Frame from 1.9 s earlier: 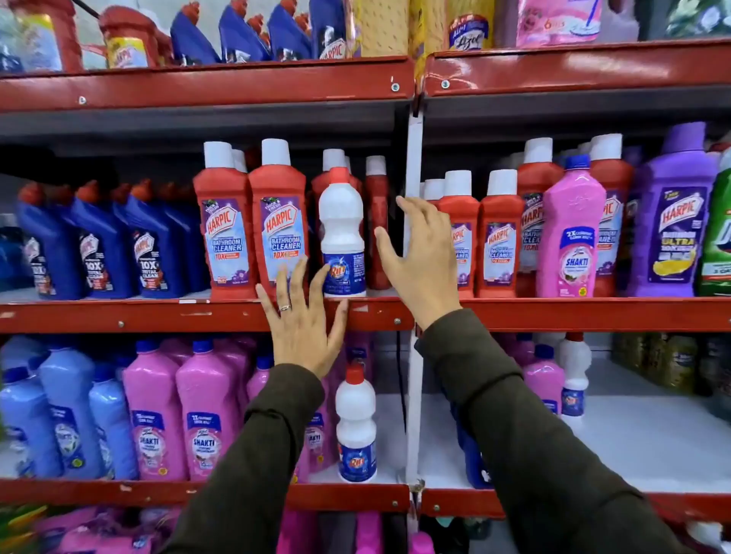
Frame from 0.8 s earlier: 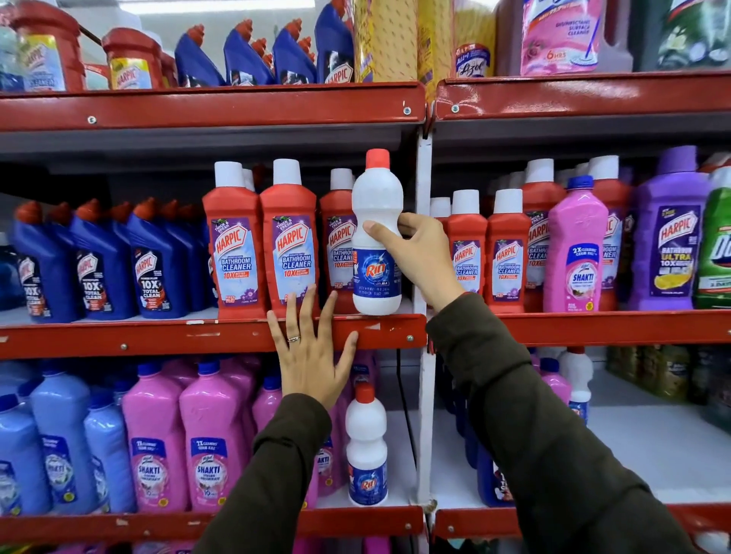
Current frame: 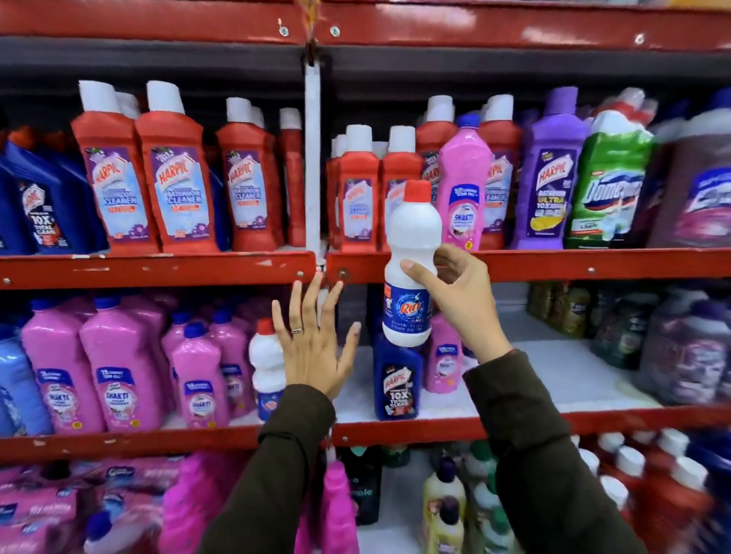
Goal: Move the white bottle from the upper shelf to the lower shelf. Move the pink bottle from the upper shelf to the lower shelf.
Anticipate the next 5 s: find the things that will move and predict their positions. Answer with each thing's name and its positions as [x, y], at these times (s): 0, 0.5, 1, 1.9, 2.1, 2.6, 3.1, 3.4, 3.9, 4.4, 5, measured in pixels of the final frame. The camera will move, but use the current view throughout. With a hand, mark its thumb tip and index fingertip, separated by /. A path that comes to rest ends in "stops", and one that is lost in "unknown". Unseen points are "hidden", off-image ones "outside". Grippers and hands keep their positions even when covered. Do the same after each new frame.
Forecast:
white bottle with red cap: [410, 265] [502, 336] [516, 340] [496, 340] stops
white bottle with red cap: [270, 371] [270, 371] [270, 371] [270, 371] [270, 371] [270, 371] [270, 371] [270, 371] [271, 361] [329, 377] [505, 365]
left hand: [351, 322]/[332, 284] [457, 395]/[440, 359] [481, 410]/[455, 394] [480, 410]/[455, 392] [479, 411]/[461, 386] [402, 416]/[389, 381] [269, 425]/[253, 403] [261, 437]/[249, 419] [259, 442]/[248, 426] [296, 446]/[279, 420] [445, 436]/[432, 413]
right hand: [407, 265]/[415, 251] [497, 349]/[502, 326] [512, 348]/[516, 333] [497, 350]/[497, 335] [508, 351]/[522, 327] [434, 379]/[445, 344] [297, 386]/[308, 354] [265, 377]/[288, 350] [264, 369]/[282, 348] [325, 387]/[338, 363] [495, 375]/[498, 354]

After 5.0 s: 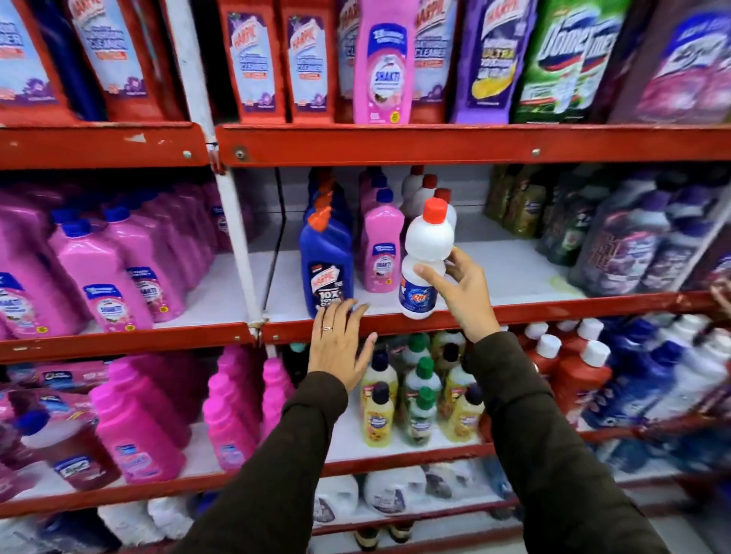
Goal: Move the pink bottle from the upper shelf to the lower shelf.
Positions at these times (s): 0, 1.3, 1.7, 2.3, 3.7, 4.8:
white bottle with red cap: [425, 259] [446, 255] stops
pink Shakti bottle with blue cap: [385, 48] [385, 48] [385, 48] [382, 27] [399, 213] [388, 260]
left hand: [370, 332]/[361, 311] [406, 301]/[395, 276] [391, 207]/[382, 166] [319, 150]/[294, 116] [308, 277]/[286, 241] [320, 314]/[296, 299]
right hand: [420, 271]/[428, 251] [450, 250]/[475, 218] [433, 154]/[450, 121] [344, 56]/[412, 44] [368, 233]/[405, 217] [362, 280]/[398, 260]

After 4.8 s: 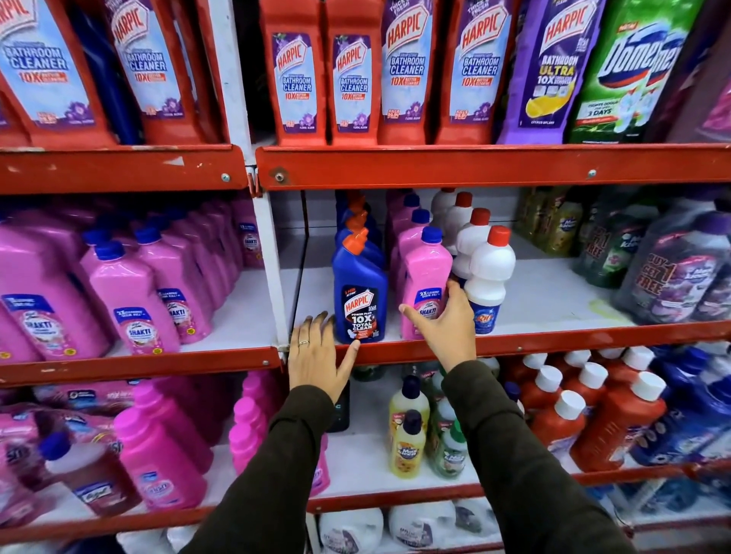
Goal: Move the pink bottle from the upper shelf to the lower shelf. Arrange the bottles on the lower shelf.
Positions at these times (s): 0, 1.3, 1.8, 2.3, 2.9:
left hand: [354, 339]/[327, 321] [337, 318]/[327, 300] unknown
right hand: [400, 305]/[436, 283] [444, 310]/[424, 303] [454, 293]/[447, 283] [492, 313]/[478, 306] [527, 289]/[498, 279]

